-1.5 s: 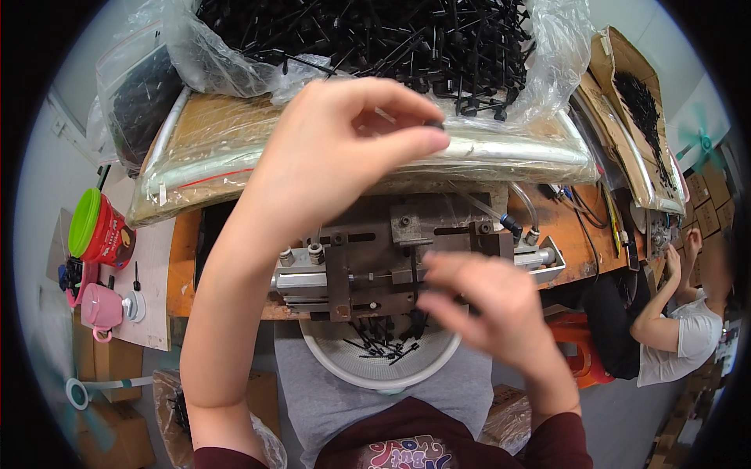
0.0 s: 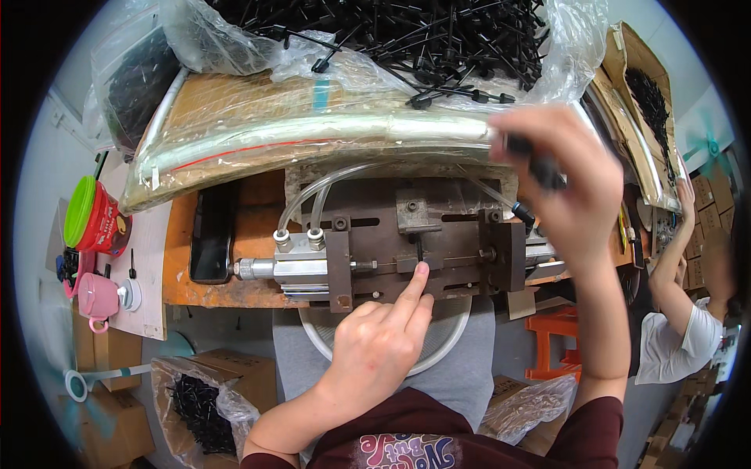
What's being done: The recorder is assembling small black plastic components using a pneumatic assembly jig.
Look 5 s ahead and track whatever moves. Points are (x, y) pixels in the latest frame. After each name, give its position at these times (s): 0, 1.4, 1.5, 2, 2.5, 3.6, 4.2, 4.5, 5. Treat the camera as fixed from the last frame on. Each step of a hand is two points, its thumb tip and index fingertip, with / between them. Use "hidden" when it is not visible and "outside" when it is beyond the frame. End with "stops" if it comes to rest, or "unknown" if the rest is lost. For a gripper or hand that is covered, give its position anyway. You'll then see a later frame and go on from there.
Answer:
black plastic stem with cap: (534, 162) (455, 308) (438, 279) (421, 251) hidden hidden hidden hidden hidden
black plastic stem with cap: (434, 96) (434, 96) (434, 96) (432, 86) (434, 212) hidden hidden hidden hidden
black plastic stem with cap: hidden hidden hidden (472, 91) (472, 91) (451, 279) (425, 247) hidden hidden
black plastic stem with cap: hidden hidden hidden hidden hidden (440, 87) (435, 118) (426, 200) (423, 251)
left hand: (423, 325)/(427, 300) (441, 237)/(440, 200) (438, 150)/(436, 120) (428, 94)/(426, 77) (416, 302)/(432, 262) (429, 126)/(423, 87) (433, 143)/(428, 106) (414, 294)/(433, 257) (419, 321)/(425, 304)
right hand: (523, 154)/(500, 122) (453, 330)/(458, 306) (442, 331)/(445, 312) (422, 318)/(427, 304) (480, 115)/(487, 98) (452, 325)/(457, 307) (431, 313)/(439, 297) (457, 76)/(455, 61) (424, 58)/(416, 47)

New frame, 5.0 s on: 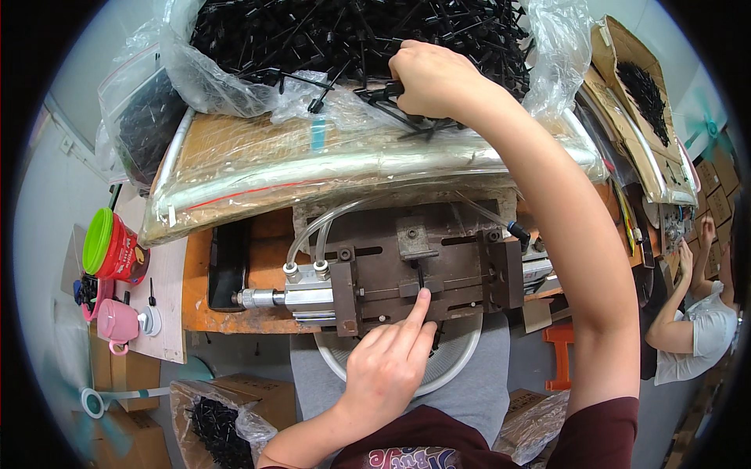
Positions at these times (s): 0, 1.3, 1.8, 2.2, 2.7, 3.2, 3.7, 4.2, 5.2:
black plastic stem with cap: (387, 91) (418, 294) (415, 312) (421, 281) (423, 283) hidden hidden hidden hidden
black plastic stem with cap: hidden hidden (473, 347) (497, 332) (500, 329) (418, 293) (422, 278) (419, 321) hidden
black plastic stem with cap: hidden hidden hidden hidden hidden (510, 309) (523, 332) (431, 301) (422, 286)
left hand: (423, 345)/(426, 328) (423, 362)/(408, 323) (423, 367)/(429, 342) (423, 342)/(426, 322) (435, 354)/(435, 329) (433, 357)/(430, 335) (430, 339)/(427, 322) (420, 377)/(418, 357) unknown
right hand: (408, 92)/(400, 81) (452, 337)/(431, 319) (470, 350)/(466, 343) (482, 349)/(487, 342) (476, 356)/(494, 353) (477, 344)/(492, 320) (481, 364)/(528, 336) (444, 348)/(443, 330) (431, 347)/(428, 337)

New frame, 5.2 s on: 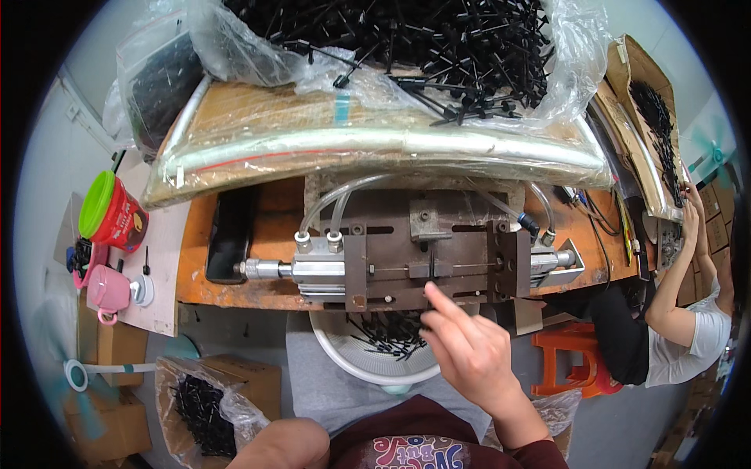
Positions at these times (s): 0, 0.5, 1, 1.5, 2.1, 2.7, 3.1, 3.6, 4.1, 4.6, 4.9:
bunch of black plastic stems: hidden hidden hidden (450, 86) (423, 88) (445, 61) (458, 208) (538, 255) (529, 305) (488, 313) (514, 293)
black plastic stem with cap: hidden hidden hidden hidden hidden hidden hidden (437, 301) (433, 265) (433, 279) hidden
right hand: (435, 332)/(434, 321) outside/(460, 450) unknown

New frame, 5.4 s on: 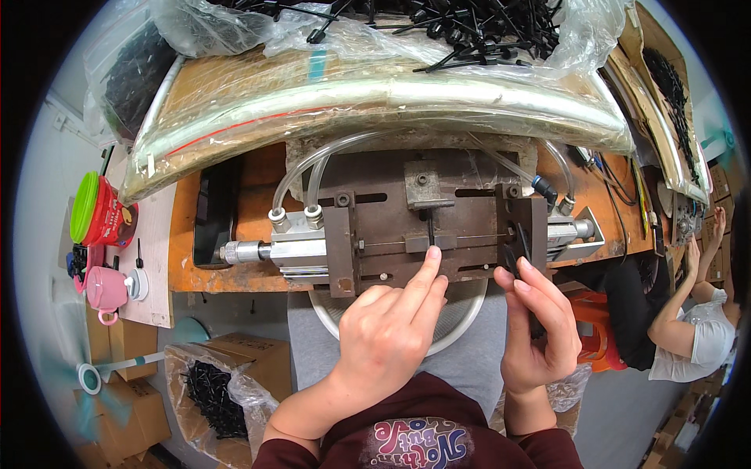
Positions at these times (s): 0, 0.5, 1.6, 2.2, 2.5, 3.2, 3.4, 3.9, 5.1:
bunch of black plastic stems: (524, 281) (445, 302) hidden hidden hidden hidden hidden hidden hidden
black plastic stem with cap: hidden hidden (383, 297) (433, 238) (432, 234) (448, 307) (441, 349) hidden hidden
bunch of black plastic stems: hidden hidden hidden (489, 45) (464, 50) (550, 19) (527, 154) (485, 322) (494, 322)
black plastic stem with cap: hidden hidden hidden hidden hidden hidden hidden (432, 273) (435, 303)
left hand: (434, 308)/(436, 286) (399, 302)/(465, 278) (406, 360)/(391, 325) (429, 309)/(434, 287) (431, 304)/(434, 283) (452, 348)/(450, 310) (428, 318)/(425, 272) (424, 341)/(437, 314) (421, 329)/(433, 308)
right hand: (504, 292)/(517, 279) (432, 333)/(442, 292) (433, 310)/(438, 293) (518, 49)/(495, 31) (481, 67)/(470, 49) (548, 0)/(524, 3) (516, 137)/(489, 138) (462, 317)/(457, 306) (484, 319)/(492, 304)

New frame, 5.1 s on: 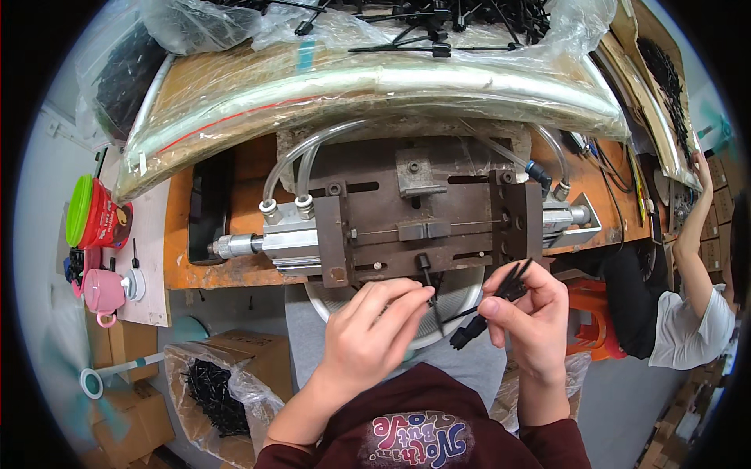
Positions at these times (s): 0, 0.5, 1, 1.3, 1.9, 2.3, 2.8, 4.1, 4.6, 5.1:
black plastic stem with cap: hidden (421, 243) (424, 221) (426, 242) hidden hidden hidden hidden hidden hidden
black plastic stem with cap: hidden hidden hidden hidden (539, 301) (458, 251) (430, 217) (401, 274) hidden hidden
left hand: (416, 314)/(427, 292) (423, 316)/(431, 288) (427, 293)/(430, 266) (451, 357)/(465, 329) (428, 290)/(431, 266) (426, 299)/(430, 276) (382, 409)/(375, 368) unknown
right hand: (480, 303)/(487, 287) (478, 302)/(480, 280) (492, 311)/(501, 300) (468, 305)/(475, 298) (534, 334)/(544, 287) (455, 306)/(463, 286) (437, 287)/(435, 271) (407, 333)/(405, 320) (398, 349)/(395, 340) (381, 359)/(378, 347)

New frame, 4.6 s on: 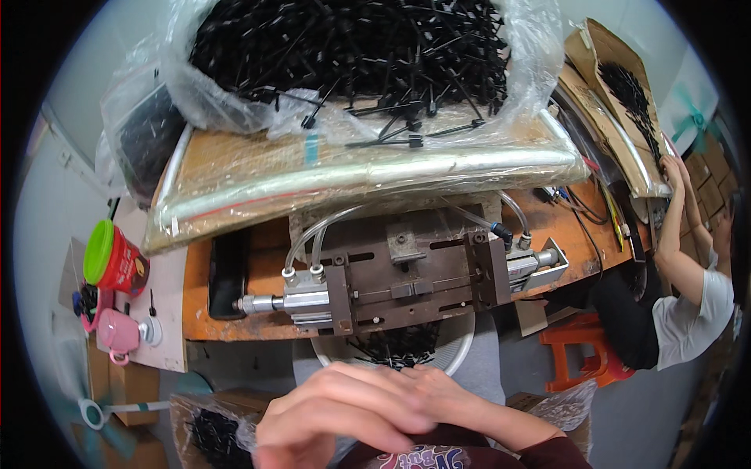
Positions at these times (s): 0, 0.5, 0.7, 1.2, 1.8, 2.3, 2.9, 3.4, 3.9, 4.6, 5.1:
bunch of black plastic stems: (405, 127) (405, 127) (405, 127) (405, 127) (405, 127) (405, 127) (405, 127) (405, 127) (405, 127) (405, 127) (381, 117)
left hand: (224, 461)/(408, 439) outside outside outside outside outside outside outside unknown
right hand: (399, 398)/(396, 390) (385, 408)/(382, 398) (382, 416)/(378, 402) (378, 417)/(373, 400) (381, 419)/(373, 402) (375, 419)/(369, 403) (376, 417)/(375, 405) outside unknown

